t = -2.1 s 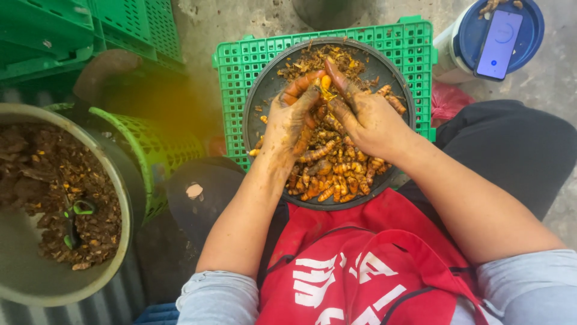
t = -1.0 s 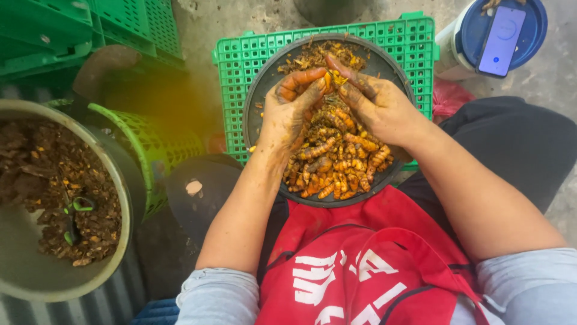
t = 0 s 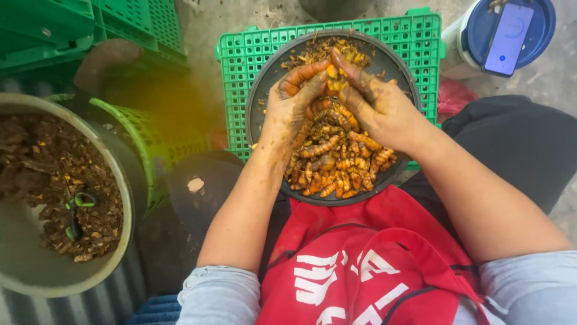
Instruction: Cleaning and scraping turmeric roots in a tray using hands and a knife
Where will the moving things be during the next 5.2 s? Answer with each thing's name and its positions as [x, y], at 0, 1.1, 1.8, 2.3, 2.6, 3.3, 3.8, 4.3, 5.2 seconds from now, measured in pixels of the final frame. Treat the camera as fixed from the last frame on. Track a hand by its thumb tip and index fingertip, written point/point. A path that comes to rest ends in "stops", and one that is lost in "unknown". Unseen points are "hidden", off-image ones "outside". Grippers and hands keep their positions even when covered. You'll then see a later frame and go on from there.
small knife with wooden handle: hidden hidden [353, 106] hidden hidden hidden hidden [360, 110] [368, 116]
small knobbly turmeric root: [333, 78] [330, 88] [330, 81] [330, 83] [332, 84] [332, 82] [336, 82] [333, 90] [336, 87]
left hand: [323, 80]/[325, 66] [323, 80]/[323, 74] [322, 78]/[327, 61] [323, 80]/[328, 65] [322, 85]/[324, 69] [323, 84]/[328, 65] [327, 87]/[329, 71] [326, 93]/[321, 82] [333, 87]/[323, 83]
right hand: [343, 93]/[335, 53] [341, 96]/[331, 63] [339, 100]/[332, 62] [338, 103]/[333, 55] [341, 91]/[331, 57] [336, 94]/[332, 55] [345, 86]/[341, 47] [346, 95]/[327, 65] [346, 93]/[330, 63]

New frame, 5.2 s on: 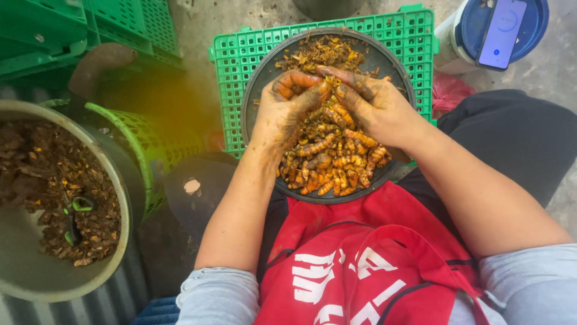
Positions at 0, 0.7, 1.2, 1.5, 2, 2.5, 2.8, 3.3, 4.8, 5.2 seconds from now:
small knife with wooden handle: [362, 114] hidden hidden hidden [359, 111] [397, 128] [397, 121] [365, 106] [385, 86] [348, 97]
small knobbly turmeric root: [330, 86] [328, 79] [327, 80] [326, 83] [300, 112] hidden hidden hidden hidden hidden
finger-shaped turmeric root: hidden hidden hidden hidden hidden hidden hidden hidden [323, 83] [307, 84]
left hand: [327, 86]/[317, 81] [317, 87]/[320, 69] [318, 84]/[324, 69] [317, 86]/[320, 72] [307, 121]/[303, 111] outside [304, 77]/[314, 38] [339, 139]/[359, 87] [325, 83]/[325, 74] [302, 75]/[320, 63]
right hand: [340, 92]/[324, 62] [338, 99]/[330, 53] [336, 93]/[331, 54] [338, 91]/[326, 61] [347, 113]/[354, 104] [347, 136]/[360, 128] [349, 128]/[346, 108] [367, 114]/[363, 59] [386, 93]/[369, 62] [350, 101]/[327, 63]

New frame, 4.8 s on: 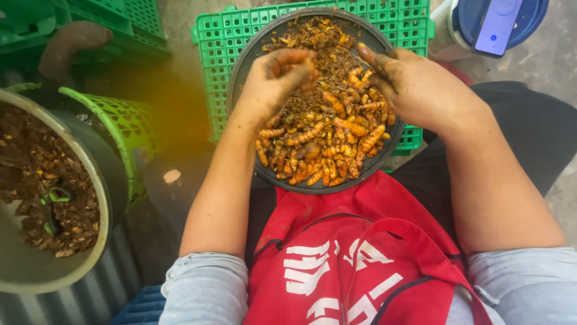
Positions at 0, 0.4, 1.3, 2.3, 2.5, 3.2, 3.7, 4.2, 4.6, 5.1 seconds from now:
small knife with wooden handle: [374, 72] [335, 84] [312, 101] [326, 83] hidden hidden hidden [302, 121] stops
finger-shaped turmeric root: [309, 69] [293, 69] [289, 68] [291, 74] [288, 73] [287, 73] [288, 73] [285, 76] stops
left hand: [311, 68]/[312, 58] [288, 59]/[306, 46] [236, 51]/[300, 48] [231, 47]/[300, 32] [233, 52]/[295, 39] [232, 55]/[290, 37] [231, 55]/[289, 40] [231, 56]/[289, 46] [239, 49]/[291, 44] [235, 57]/[289, 57]
right hand: [375, 79]/[359, 46] [337, 88]/[313, 46] [315, 110]/[286, 70] [326, 90]/[302, 45] [315, 121]/[291, 85] [312, 116]/[283, 69] [303, 120]/[278, 78] [301, 129]/[278, 86] [313, 108]/[293, 65] [304, 129]/[276, 88]

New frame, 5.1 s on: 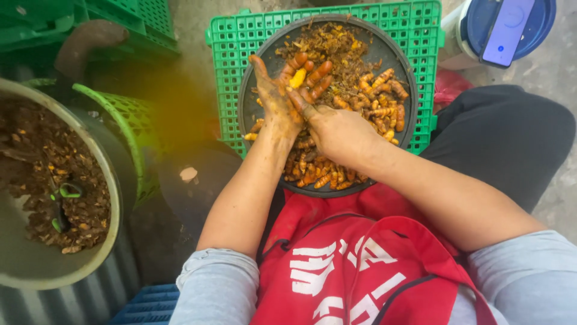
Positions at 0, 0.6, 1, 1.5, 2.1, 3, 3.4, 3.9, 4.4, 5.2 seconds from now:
small knife with wooden handle: [314, 122] [319, 97] [320, 101] [321, 106] [330, 97] [346, 81] [337, 85] [339, 75] [341, 76] [341, 81]
finger-shaped turmeric root: [297, 79] [292, 83] [288, 71] [293, 80] [302, 73] [301, 72] [309, 67] [310, 68] stops
left hand: [249, 58]/[302, 60] [257, 52]/[319, 54] [239, 47]/[307, 46] [249, 54]/[316, 53] [255, 53]/[321, 56] [246, 45]/[321, 47] [310, 89]/[327, 35] [309, 85]/[319, 46] [311, 93]/[323, 39] [323, 84]/[306, 29]
right hand: [315, 131]/[289, 90] [317, 102]/[298, 61] [326, 111]/[296, 69] [323, 116]/[304, 70] [317, 121]/[295, 76] [333, 79]/[325, 31] [337, 92]/[321, 47] [338, 79]/[323, 31] [338, 77]/[322, 32] [335, 81]/[319, 38]

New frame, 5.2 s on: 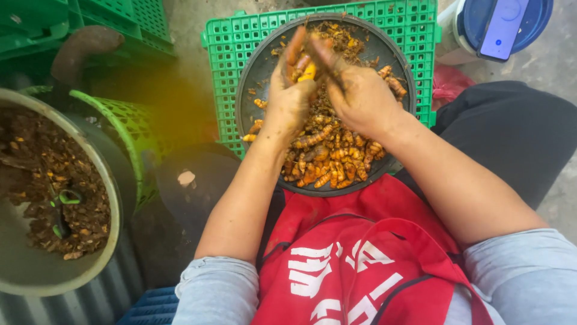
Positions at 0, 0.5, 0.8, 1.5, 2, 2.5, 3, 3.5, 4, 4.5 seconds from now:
small knife with wooden handle: [337, 81] [340, 76] [340, 76] [350, 65] [352, 76] [323, 95] [327, 92] [348, 71] [326, 91] [317, 102]
finger-shaped turmeric root: [307, 73] [311, 76] [310, 74] [310, 75] [314, 73] [302, 80] [305, 87] [311, 72] [304, 80] [298, 89]
left hand: [320, 85]/[301, 30] [325, 85]/[301, 33] [320, 90]/[299, 34] [318, 89]/[282, 26] [299, 58]/[326, 42] [271, 50]/[319, 44] [272, 52]/[310, 48] [310, 69]/[310, 41] [266, 41]/[319, 38] [250, 49]/[315, 51]
right hand: [331, 82]/[314, 40] [335, 76]/[314, 36] [335, 73]/[314, 32] [341, 63]/[332, 15] [328, 68]/[337, 51] [322, 105]/[310, 64] [325, 98]/[308, 50] [348, 73]/[341, 10] [323, 97]/[305, 52] [319, 114]/[298, 65]

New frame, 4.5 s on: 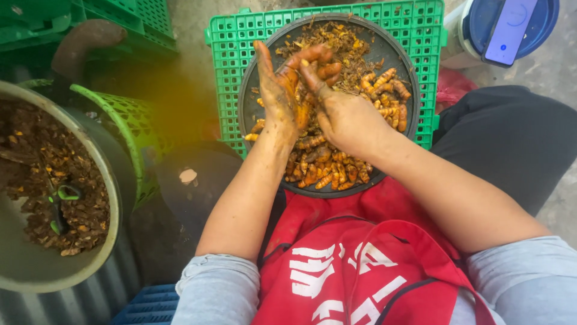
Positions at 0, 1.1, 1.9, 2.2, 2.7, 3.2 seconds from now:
small knife with wooden handle: [321, 103] [330, 98] [335, 93] [341, 82] [349, 79] [335, 89]
finger-shaped turmeric root: [302, 88] [311, 80] [310, 76] [316, 69] stops
left hand: [255, 48]/[320, 51] [326, 95]/[329, 46] [321, 88]/[311, 39] [325, 81]/[324, 46] [308, 80]/[269, 27] [316, 71]/[272, 28]
right hand: [322, 115]/[303, 65] [331, 107]/[312, 63] [337, 99]/[315, 52] [340, 86]/[328, 33] [353, 85]/[334, 31] [334, 91]/[319, 43]

